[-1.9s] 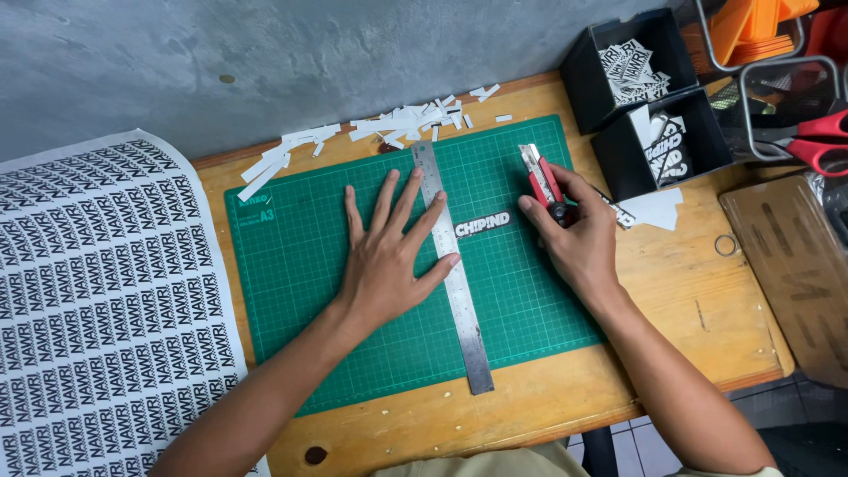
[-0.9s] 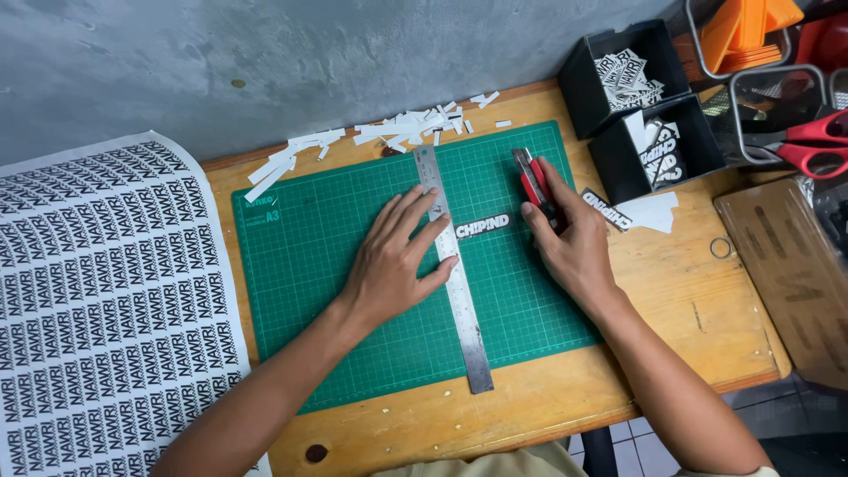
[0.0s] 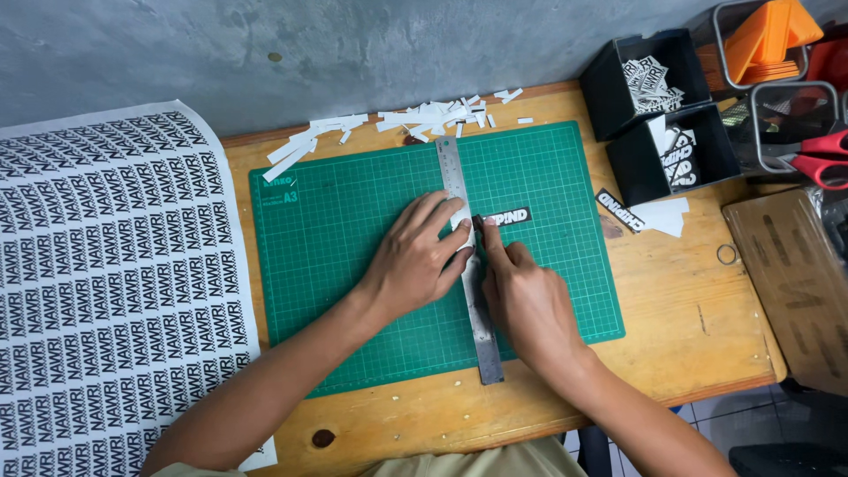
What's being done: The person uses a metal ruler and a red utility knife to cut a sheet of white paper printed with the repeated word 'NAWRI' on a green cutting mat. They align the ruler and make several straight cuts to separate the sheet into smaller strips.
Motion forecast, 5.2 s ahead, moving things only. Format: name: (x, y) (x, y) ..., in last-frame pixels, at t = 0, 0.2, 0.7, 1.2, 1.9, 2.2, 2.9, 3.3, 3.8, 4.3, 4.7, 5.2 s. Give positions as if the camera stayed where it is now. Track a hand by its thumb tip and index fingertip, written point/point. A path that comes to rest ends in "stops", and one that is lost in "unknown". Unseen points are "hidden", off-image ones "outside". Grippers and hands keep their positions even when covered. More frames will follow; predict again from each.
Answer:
red utility knife: (482, 244) (480, 248) (520, 271) (521, 281) (514, 197) (512, 201) (492, 225) (519, 205) (539, 193) (675, 226) (619, 201) (626, 212)
black and white CHIPIND sticker: (505, 217) (505, 217) (480, 275) (482, 276) (440, 237) (439, 226) (472, 255) (488, 228) (505, 223) hidden hidden hidden
left hand: (470, 244)/(469, 228) (466, 238)/(467, 228) (464, 243)/(466, 226) (483, 271)/(471, 260) (448, 244)/(472, 209) (430, 239)/(455, 183) (475, 242)/(456, 168) (488, 249)/(475, 245) (475, 237)/(471, 241) (499, 253)/(499, 255) (508, 272)/(511, 265) (501, 276)/(507, 266)
right hand: (498, 271)/(485, 222) (497, 280)/(484, 229) (526, 303)/(526, 251) (526, 304)/(514, 263) (509, 214)/(511, 177) (506, 220)/(507, 180) (474, 256)/(483, 191) (498, 227)/(515, 178) (519, 224)/(538, 167) (659, 237)/(691, 188) (589, 232)/(634, 186) (605, 233)/(638, 190)

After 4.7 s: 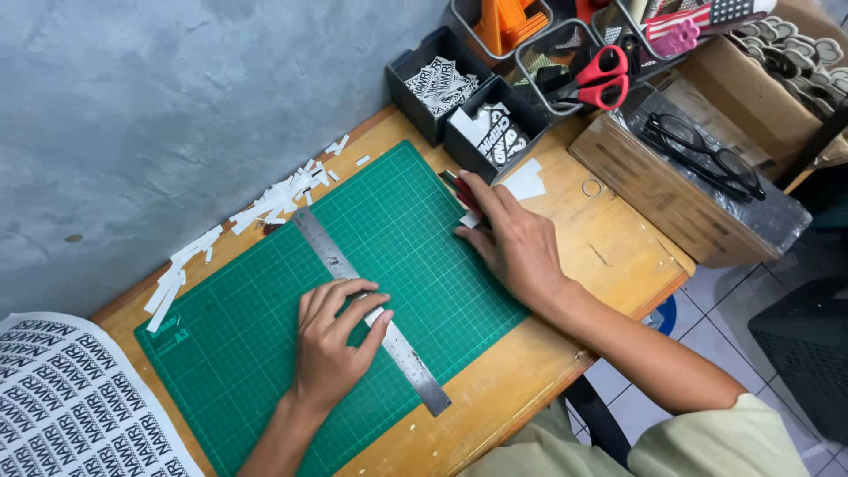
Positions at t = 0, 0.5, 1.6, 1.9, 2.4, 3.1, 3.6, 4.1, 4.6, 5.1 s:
red utility knife: (464, 193) (477, 198) (437, 232) (341, 307) (254, 413) (153, 361) (167, 347) (160, 326) (342, 245) (344, 261)
white sheet printed with NAWRI: (66, 417) (66, 417) (66, 417) (66, 417) (66, 417) outside outside outside outside outside
left hand: (390, 309)/(390, 302) (389, 313)/(388, 303) (400, 355)/(384, 347) (256, 382)/(256, 391) outside/(165, 473) outside outside/(121, 471) outside/(110, 474) outside/(250, 434) (330, 388)/(298, 338)
right hand: (457, 230)/(467, 175) (471, 224)/(476, 175) (442, 258)/(442, 221) (332, 327)/(328, 310) (243, 438)/(238, 418) (126, 384)/(137, 355) (157, 386)/(166, 351) (141, 370)/(157, 330) (345, 272)/(345, 248) (343, 293)/(352, 256)

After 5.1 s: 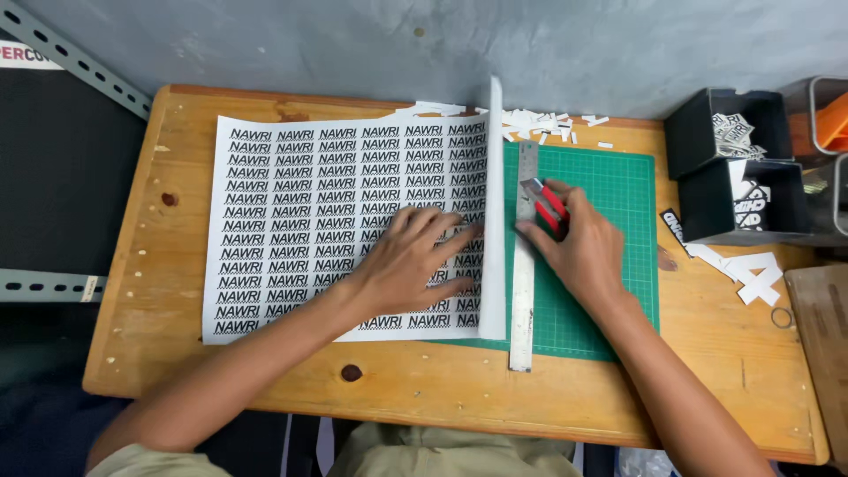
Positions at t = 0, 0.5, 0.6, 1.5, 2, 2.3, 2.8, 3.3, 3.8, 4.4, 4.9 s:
red utility knife: (549, 207) (552, 203) (553, 202) (626, 205) (621, 217) (633, 225) (647, 221) (635, 216) (604, 228) (528, 246) (529, 245)
metal ruler: (525, 256) (522, 353) (521, 354) (596, 260) (597, 259) (607, 265) (643, 262) (633, 251) (571, 262) (517, 264) (508, 256)
white sheet printed with NAWRI: (360, 228) (382, 226) (380, 226) (384, 229) (384, 229) (386, 234) (386, 230) (393, 231) (408, 228) stops
left hand: (475, 282)/(479, 230) (503, 269)/(500, 206) (502, 270)/(503, 208) (501, 291)/(507, 226) (503, 291)/(506, 228) (503, 300)/(510, 234) (504, 301)/(514, 235) (507, 306)/(517, 241) (521, 307)/(532, 242) (522, 311)/(506, 239) (509, 299)/(506, 228)
right hand: (523, 229)/(559, 208) (531, 239)/(563, 211) (530, 238)/(563, 211) (596, 239)/(646, 216) (585, 246)/(643, 230) (594, 252)/(661, 238) (640, 248)/(671, 232) (630, 241)/(656, 227) (569, 237)/(589, 239) (526, 267)/(536, 247) (531, 267)/(539, 251)

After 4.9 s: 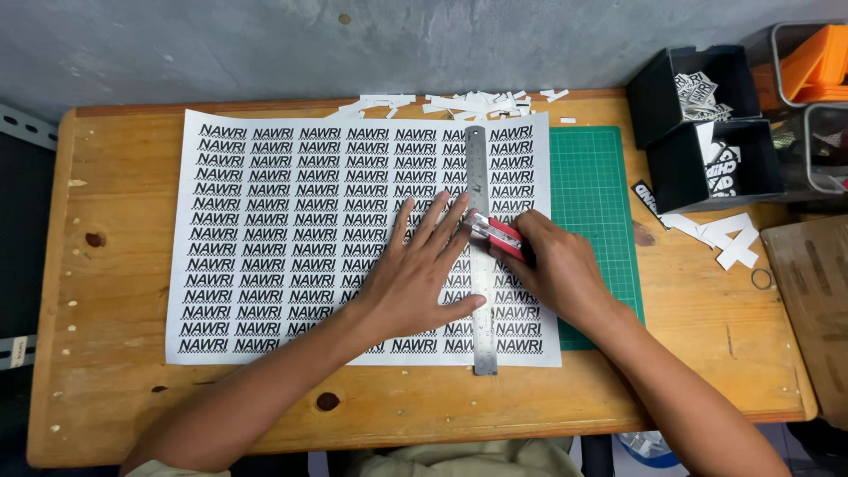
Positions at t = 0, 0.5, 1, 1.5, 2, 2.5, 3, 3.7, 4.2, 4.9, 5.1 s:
red utility knife: (501, 236) (499, 237) (497, 240) (497, 240) (496, 240) (497, 239) (498, 240) (497, 239) (543, 205) (582, 195) (587, 196)
metal ruler: (481, 250) (481, 250) (480, 251) (480, 250) (480, 250) (481, 250) (480, 252) (481, 251) (484, 252) (527, 250) (532, 253)
white sheet printed with NAWRI: (364, 236) (367, 238) (367, 238) (367, 238) (367, 238) (367, 238) (367, 238) (367, 238) (374, 241) (429, 243) (433, 246)
left hand: (486, 299)/(474, 222) (487, 299)/(474, 226) (487, 299)/(472, 228) (487, 299)/(473, 225) (487, 298)/(476, 219) (487, 299)/(475, 222) (485, 300)/(475, 218) (486, 300)/(475, 220) (493, 305)/(477, 213) (539, 292)/(524, 197) (545, 286)/(532, 186)
right hand: (506, 258)/(512, 241) (506, 261)/(513, 243) (506, 260)/(512, 242) (506, 262)/(511, 242) (506, 261)/(511, 242) (506, 262)/(512, 242) (506, 263)/(512, 245) (506, 263)/(512, 244) (537, 237)/(558, 225) (585, 228)/(597, 203) (588, 230)/(600, 205)

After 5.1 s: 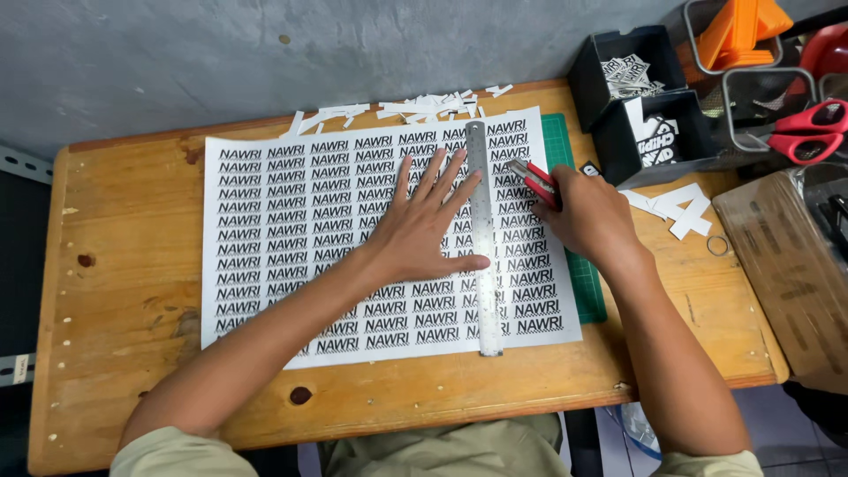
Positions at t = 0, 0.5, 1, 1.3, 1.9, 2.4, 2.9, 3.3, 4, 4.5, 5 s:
red utility knife: (538, 183) (505, 180) (505, 182) (505, 182) (509, 180) (508, 182) (514, 153) (513, 154) (519, 152) stops
left hand: (495, 268)/(479, 176) (501, 272)/(480, 183) (503, 254)/(474, 167) (504, 254)/(475, 168) (500, 228)/(469, 152) (499, 225)/(470, 153) (498, 227)/(470, 154) (497, 224)/(470, 153) (494, 225)/(469, 151) (494, 223)/(469, 151) (502, 227)/(480, 152)
right hand: (542, 214)/(553, 190) (522, 194)/(523, 180) (527, 200)/(521, 183) (527, 203)/(521, 184) (526, 200)/(525, 179) (528, 201)/(526, 183) (525, 172)/(529, 156) stops

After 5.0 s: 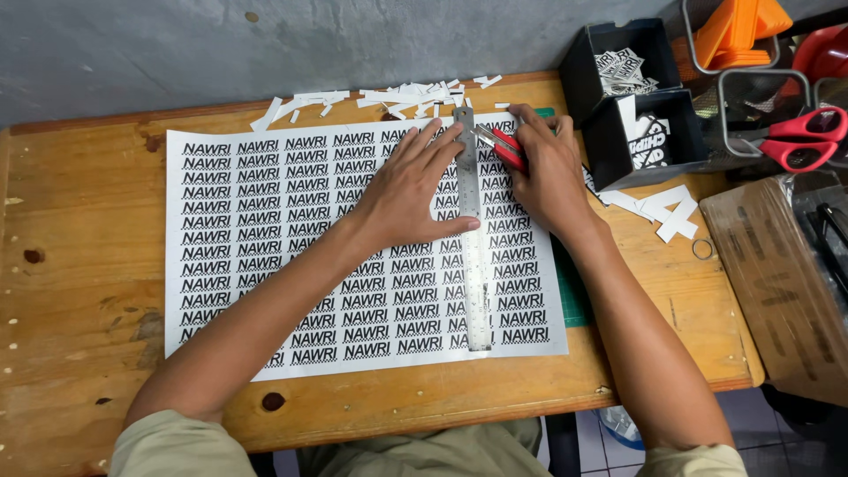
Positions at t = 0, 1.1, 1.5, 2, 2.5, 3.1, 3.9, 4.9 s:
red utility knife: (506, 148) (516, 151) (517, 151) (516, 151) (515, 152) (554, 144) (543, 155) (540, 155)
right hand: (509, 164)/(518, 155) (515, 162)/(528, 157) (517, 163)/(528, 158) (519, 166)/(528, 158) (518, 166)/(526, 158) (531, 164)/(559, 160) (528, 181)/(552, 174) (527, 180)/(547, 174)

